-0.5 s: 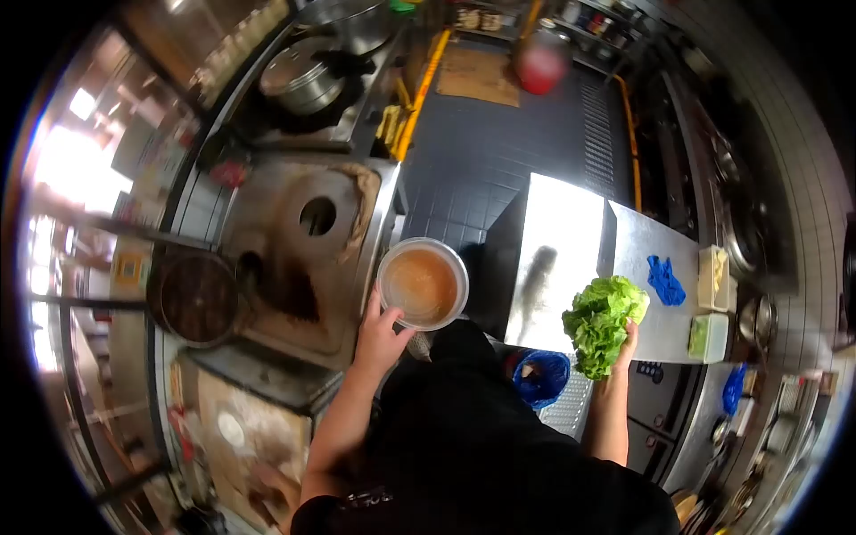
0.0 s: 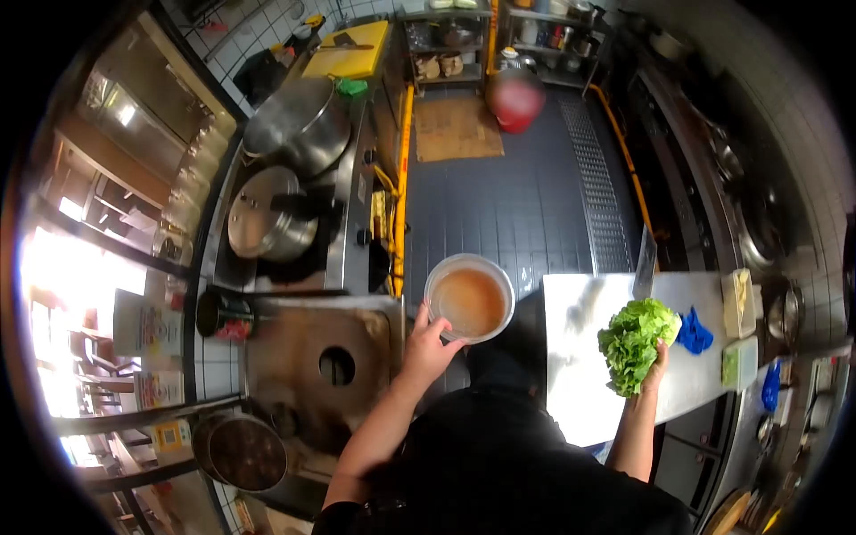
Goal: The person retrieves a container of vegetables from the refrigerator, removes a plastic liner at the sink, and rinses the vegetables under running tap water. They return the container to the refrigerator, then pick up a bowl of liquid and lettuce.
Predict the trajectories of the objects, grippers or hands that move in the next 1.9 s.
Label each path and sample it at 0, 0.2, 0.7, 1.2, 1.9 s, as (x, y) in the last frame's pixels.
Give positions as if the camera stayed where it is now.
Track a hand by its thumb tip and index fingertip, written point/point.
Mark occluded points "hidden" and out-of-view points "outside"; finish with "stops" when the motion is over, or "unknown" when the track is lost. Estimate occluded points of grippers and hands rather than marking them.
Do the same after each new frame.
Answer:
clear plastic bowl of brownish liquid: (469, 298) (470, 210) (442, 82) (400, 40) (345, 49)
head of green lettuce: (637, 342) (634, 256) (577, 101) (572, 63) (439, 3)
large kitchen knife: (645, 267) (631, 186) (563, 58) (563, 39) outside
left hand: (462, 340)/(447, 331) (468, 250)/(452, 240) (449, 102)/(436, 98) (411, 51)/(402, 50) (358, 51)/(352, 56)
right hand: (660, 339)/(643, 325) (656, 249)/(641, 240) (590, 88)/(582, 96) (579, 51)/(575, 63) outside/(437, 1)

